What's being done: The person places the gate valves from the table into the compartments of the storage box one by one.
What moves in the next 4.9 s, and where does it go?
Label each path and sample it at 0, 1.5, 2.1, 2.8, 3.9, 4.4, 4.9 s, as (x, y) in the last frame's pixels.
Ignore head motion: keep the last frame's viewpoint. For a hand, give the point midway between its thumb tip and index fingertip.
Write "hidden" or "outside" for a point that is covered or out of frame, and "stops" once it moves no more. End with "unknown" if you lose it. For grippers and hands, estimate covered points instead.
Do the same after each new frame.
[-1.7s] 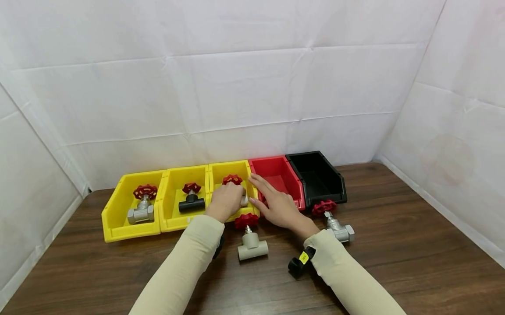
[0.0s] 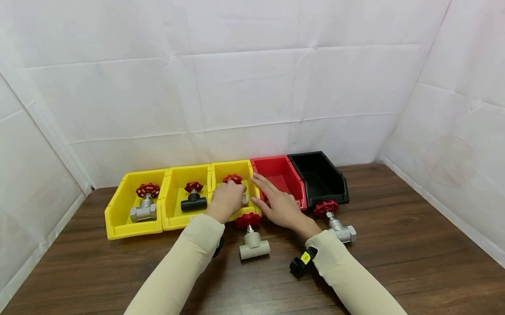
left hand: (247, 196) (221, 205) stops
right hand: (254, 189) (254, 189) (256, 196) (247, 238) (246, 246) stops

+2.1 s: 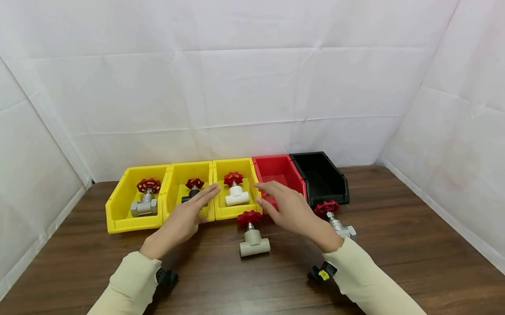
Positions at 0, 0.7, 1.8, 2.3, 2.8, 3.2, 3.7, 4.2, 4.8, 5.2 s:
beige plastic gate valve with red handwheel: (252, 234) (252, 234) (251, 235) (252, 235) (252, 235) (252, 235) (252, 233) (252, 227) (255, 217) (258, 209)
right hand: (258, 195) (247, 236) (246, 243) (248, 244) (247, 245) (247, 247) (247, 245) (249, 243) (251, 232) (255, 224)

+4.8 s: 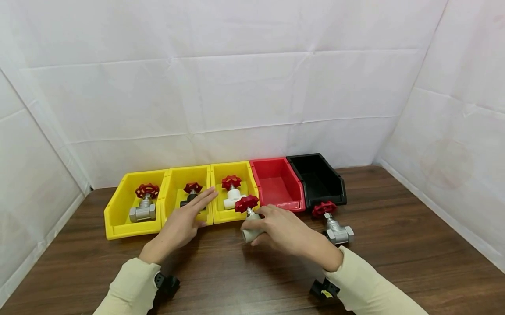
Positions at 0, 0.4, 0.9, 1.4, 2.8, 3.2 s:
beige plastic gate valve with red handwheel: (253, 220) (256, 211) (262, 197) (268, 190) (277, 178) (275, 181)
right hand: (250, 235) (253, 226) (258, 212) (263, 205) (272, 189) (268, 191)

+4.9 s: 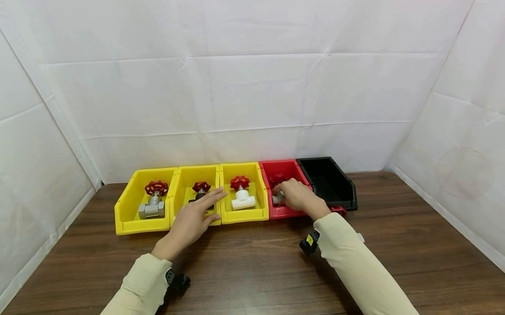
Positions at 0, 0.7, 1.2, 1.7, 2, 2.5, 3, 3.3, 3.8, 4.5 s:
right hand: (277, 197) (278, 196) (276, 196) (276, 197) (276, 197) (276, 196) (288, 196) (295, 200) (308, 208) (325, 217)

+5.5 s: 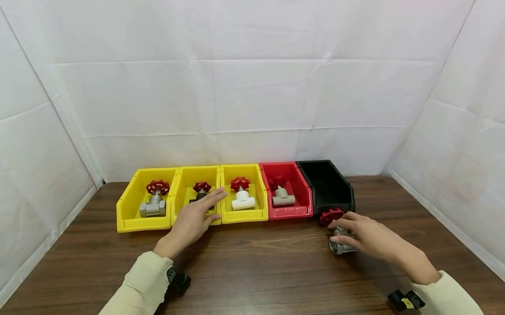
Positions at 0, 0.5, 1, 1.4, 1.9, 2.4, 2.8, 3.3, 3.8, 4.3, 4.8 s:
right hand: (329, 231) (329, 240) stops

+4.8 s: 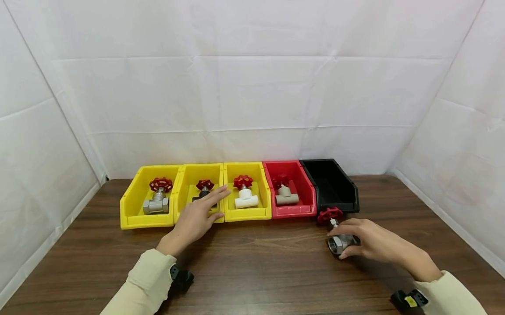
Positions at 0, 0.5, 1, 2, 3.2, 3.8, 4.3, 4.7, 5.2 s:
silver metal gate valve with red handwheel: (338, 231) (339, 227) (341, 224) (342, 203) (335, 182) (329, 180) (323, 181) stops
right hand: (332, 243) (334, 240) (336, 236) (337, 215) (330, 193) (324, 189) (318, 189) stops

